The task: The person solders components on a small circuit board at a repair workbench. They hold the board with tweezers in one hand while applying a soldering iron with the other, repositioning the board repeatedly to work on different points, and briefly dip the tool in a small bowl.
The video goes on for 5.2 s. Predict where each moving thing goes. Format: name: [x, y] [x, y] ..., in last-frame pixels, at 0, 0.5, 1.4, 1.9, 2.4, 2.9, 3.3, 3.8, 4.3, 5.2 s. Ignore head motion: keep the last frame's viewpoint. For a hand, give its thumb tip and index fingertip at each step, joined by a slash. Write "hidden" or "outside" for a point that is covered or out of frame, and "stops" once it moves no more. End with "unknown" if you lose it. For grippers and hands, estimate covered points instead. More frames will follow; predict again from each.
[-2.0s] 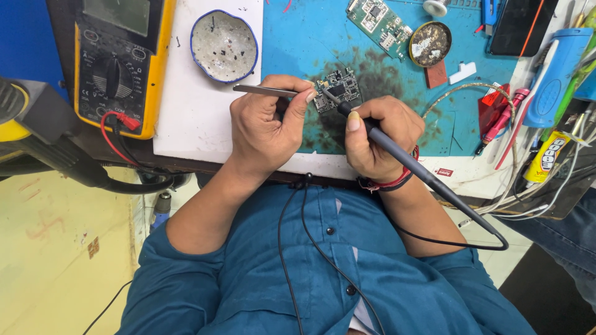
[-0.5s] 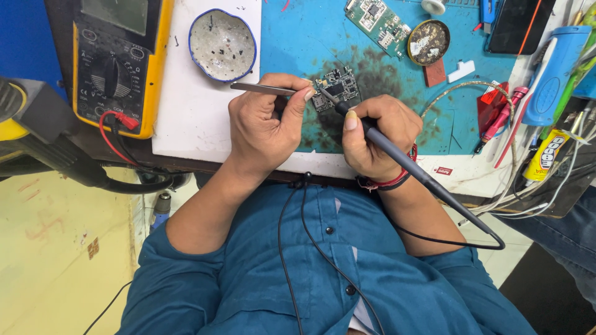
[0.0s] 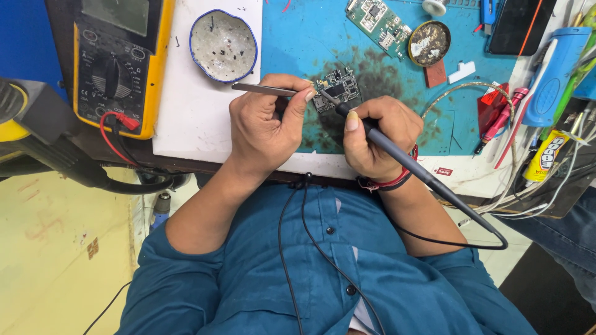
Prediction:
soldering iron: [396, 151] [395, 151] [379, 145] [390, 154] [389, 153] [391, 152] stops
right hand: [351, 112]/[359, 115] [350, 112]/[358, 115] [342, 111]/[358, 98] [343, 113]/[352, 110] [342, 112]/[351, 109] [343, 111]/[351, 109] [342, 111]/[350, 109] [343, 111]/[352, 109] stops

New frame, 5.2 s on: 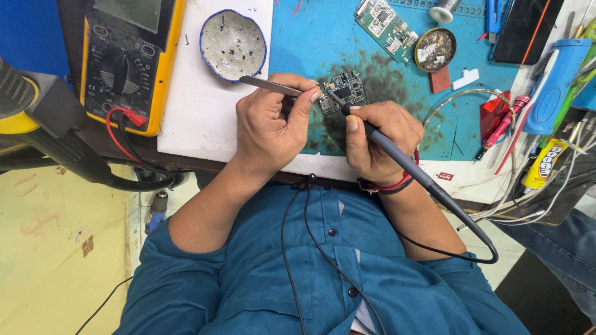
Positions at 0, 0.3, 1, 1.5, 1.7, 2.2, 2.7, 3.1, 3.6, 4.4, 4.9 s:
metal tweezers: [279, 88] [280, 89] [280, 88] [276, 88] [272, 87] [266, 90] [272, 87] stops
left hand: [316, 88]/[310, 88] [316, 89]/[310, 88] [314, 88]/[310, 87] [313, 88]/[308, 87] [309, 88]/[305, 85] [303, 89]/[299, 86] [308, 87]/[304, 84] stops

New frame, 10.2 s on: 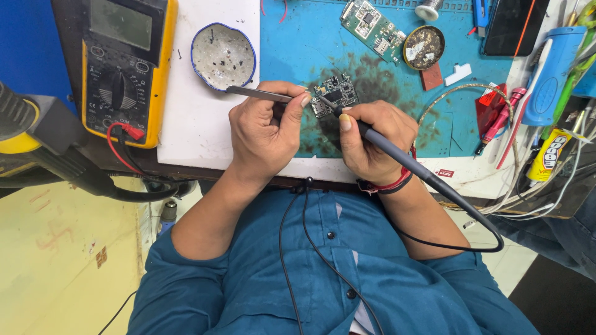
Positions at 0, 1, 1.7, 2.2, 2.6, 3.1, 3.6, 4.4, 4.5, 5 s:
metal tweezers: [268, 96] [268, 96] [267, 94] [263, 81] [266, 71] [264, 66] [257, 73] [275, 97] stops
soldering iron: [395, 153] [393, 154] [392, 152] [354, 124] [338, 109] [332, 132] [366, 120] [405, 159] [404, 160] [401, 163]
small black circuit board: [333, 96] [333, 96] [333, 96] [323, 87] [320, 79] [307, 92] [310, 100] [315, 113] stops
left hand: [305, 94]/[300, 91] [305, 93]/[300, 91] [305, 92]/[300, 90] [300, 81]/[295, 79] [299, 70]/[294, 67] [296, 66]/[291, 62] [294, 73]/[289, 68] [307, 93]/[304, 90] stops
right hand: [343, 112]/[350, 112] [343, 113]/[350, 114] [342, 113]/[349, 113] [340, 97]/[342, 71] [327, 93]/[333, 59] [308, 100]/[320, 85] [346, 92]/[364, 68] [350, 120]/[356, 117] [349, 121]/[355, 119] [346, 124]/[353, 121]

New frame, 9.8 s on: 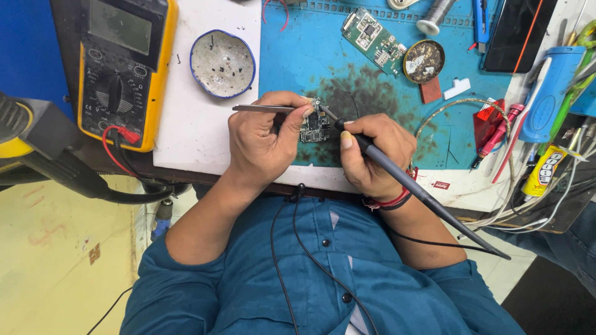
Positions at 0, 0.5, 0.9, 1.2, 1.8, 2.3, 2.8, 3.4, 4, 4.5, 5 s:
metal tweezers: [274, 109] [274, 109] [273, 109] [273, 108] [273, 107] [273, 108] [273, 109] [248, 108] [175, 78] [179, 74] [178, 72]
soldering iron: [398, 173] [397, 173] [396, 174] [397, 173] [397, 175] [396, 175] [402, 177] [398, 163] stops
left hand: [308, 105]/[304, 101] [308, 105]/[304, 101] [308, 105]/[303, 101] [308, 105]/[303, 100] [307, 105]/[303, 100] [307, 105]/[303, 100] [308, 105]/[303, 100] [287, 99]/[280, 87] [216, 61]/[209, 56] [220, 58]/[213, 50] [219, 56]/[213, 50]
right hand: [345, 132]/[352, 127] [343, 133]/[352, 128] [343, 133]/[351, 128] [344, 132]/[351, 127] [342, 134]/[350, 129] [344, 134]/[352, 130] [351, 133]/[357, 128] [349, 120]/[354, 112] stops

